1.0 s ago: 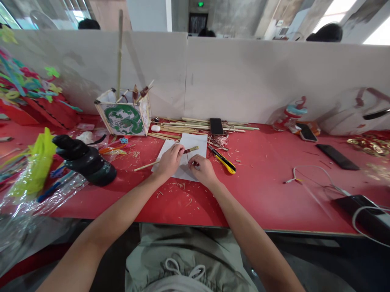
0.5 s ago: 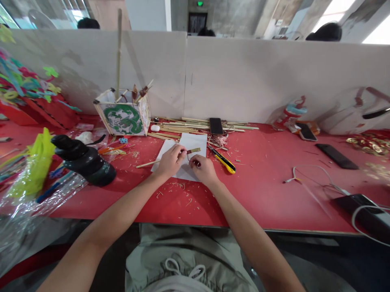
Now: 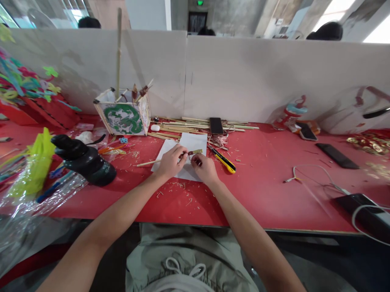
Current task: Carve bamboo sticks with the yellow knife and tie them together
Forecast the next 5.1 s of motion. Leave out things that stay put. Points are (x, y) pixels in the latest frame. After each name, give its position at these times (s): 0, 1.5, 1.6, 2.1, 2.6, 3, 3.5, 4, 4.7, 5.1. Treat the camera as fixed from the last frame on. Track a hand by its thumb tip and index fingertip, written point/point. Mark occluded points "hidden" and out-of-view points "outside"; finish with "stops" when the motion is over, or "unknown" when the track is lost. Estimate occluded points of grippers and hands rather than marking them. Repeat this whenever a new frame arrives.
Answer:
left hand: (186, 154)/(187, 154) (190, 159)/(190, 159) (189, 159)/(190, 159) (190, 159)/(190, 158) (191, 159)/(190, 159) (190, 159)/(189, 159) (191, 160)/(190, 160) (190, 159)/(189, 159) (191, 160)/(190, 160) (193, 162)/(192, 160)

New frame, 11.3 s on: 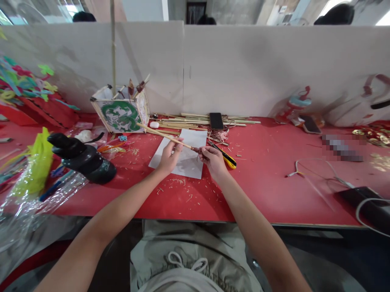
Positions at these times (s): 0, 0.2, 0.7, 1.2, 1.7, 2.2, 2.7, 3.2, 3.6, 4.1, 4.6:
bamboo stick wrapped with dark red string: (174, 140) (172, 141) (170, 142) (173, 130) (191, 125) (194, 127) (194, 134) (195, 147) (196, 147) (195, 148) (188, 150)
left hand: (182, 144)/(183, 140) (183, 146)/(184, 143) (183, 146)/(182, 146) (193, 153)/(192, 152) (191, 153)/(192, 152) (192, 154)/(192, 155) (191, 153)/(190, 155) (191, 155)/(192, 155) (189, 159)/(192, 157) (191, 160)/(195, 159) (189, 156)/(190, 154)
right hand: (202, 148)/(202, 150) (199, 149)/(199, 151) (195, 153)/(195, 150) (193, 153)/(191, 154) (192, 154)/(190, 156) (192, 154)/(193, 153) (193, 154)/(195, 155) (193, 154)/(194, 156) (193, 154)/(195, 157) (197, 153)/(198, 155) (197, 152)/(200, 154)

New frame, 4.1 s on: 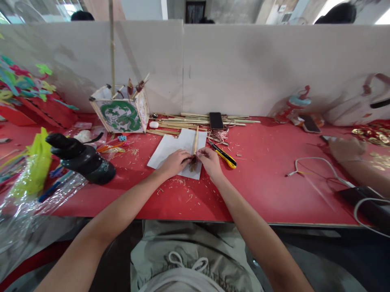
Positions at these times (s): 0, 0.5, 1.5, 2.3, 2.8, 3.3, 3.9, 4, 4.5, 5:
bamboo stick wrapped with dark red string: (195, 148) (188, 150) (187, 152) (186, 152) (188, 149) (195, 148) (197, 146) (197, 146) (193, 146) (191, 151)
right hand: (197, 153)/(198, 155) (197, 151)/(200, 153) (193, 157)/(194, 157) (194, 159)/(192, 160) (192, 159)/(190, 161) (192, 160)/(189, 162) (192, 160)/(190, 162) (191, 160)/(190, 162) (194, 158)/(192, 160) (193, 156)/(191, 158)

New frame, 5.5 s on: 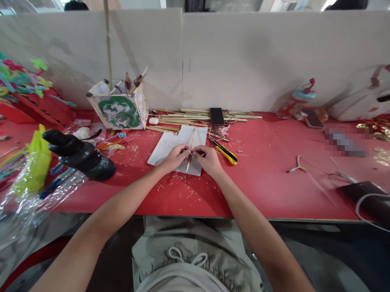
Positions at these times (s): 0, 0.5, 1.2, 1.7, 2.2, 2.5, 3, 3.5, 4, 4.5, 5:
bamboo stick wrapped with dark red string: (191, 149) (193, 149) (195, 147) (193, 148) (191, 148) (192, 142) (192, 134) (196, 137) (194, 136) (192, 139) (191, 148)

